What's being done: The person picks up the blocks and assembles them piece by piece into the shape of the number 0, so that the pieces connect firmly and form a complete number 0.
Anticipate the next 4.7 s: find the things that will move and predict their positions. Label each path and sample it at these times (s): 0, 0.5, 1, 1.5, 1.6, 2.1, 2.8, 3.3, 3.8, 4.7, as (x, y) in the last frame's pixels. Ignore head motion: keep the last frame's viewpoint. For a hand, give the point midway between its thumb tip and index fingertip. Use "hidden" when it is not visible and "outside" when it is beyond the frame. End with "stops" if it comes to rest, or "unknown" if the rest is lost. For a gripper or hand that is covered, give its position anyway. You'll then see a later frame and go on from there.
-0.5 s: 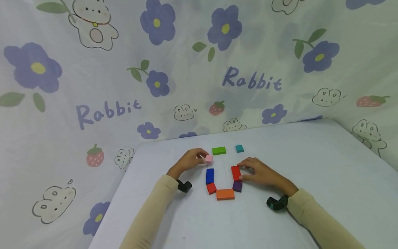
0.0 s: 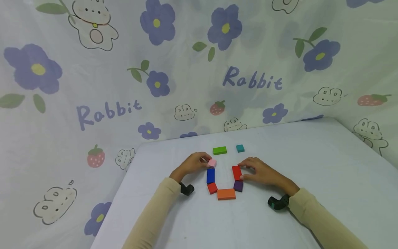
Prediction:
left hand: (204, 164) (205, 164) (207, 165) (207, 163) (206, 164) (204, 172) stops
right hand: (233, 174) (233, 174) (233, 174) (233, 174) (233, 174) (233, 174) (233, 174) (233, 169) (239, 163) (239, 150)

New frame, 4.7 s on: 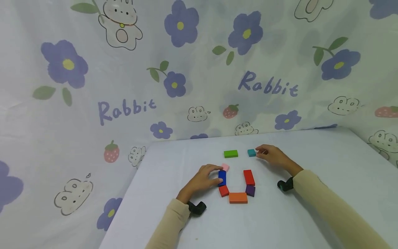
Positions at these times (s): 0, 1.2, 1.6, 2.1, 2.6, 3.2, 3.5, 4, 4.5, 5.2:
small teal block: (252, 153) (252, 153) (253, 153) (248, 160) (246, 164) (244, 165) stops
right hand: (251, 154) (249, 153) (250, 154) (245, 160) (242, 164) stops

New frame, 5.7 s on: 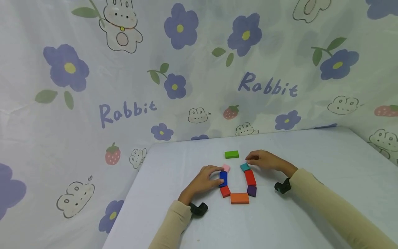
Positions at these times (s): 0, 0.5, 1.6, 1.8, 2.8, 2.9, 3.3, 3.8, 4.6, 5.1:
green rectangular block: (232, 154) (232, 154) (230, 155) (230, 155) (233, 160) (234, 161) stops
right hand: (240, 163) (236, 155) (224, 157) (224, 157) (227, 162) (228, 163) (227, 164) stops

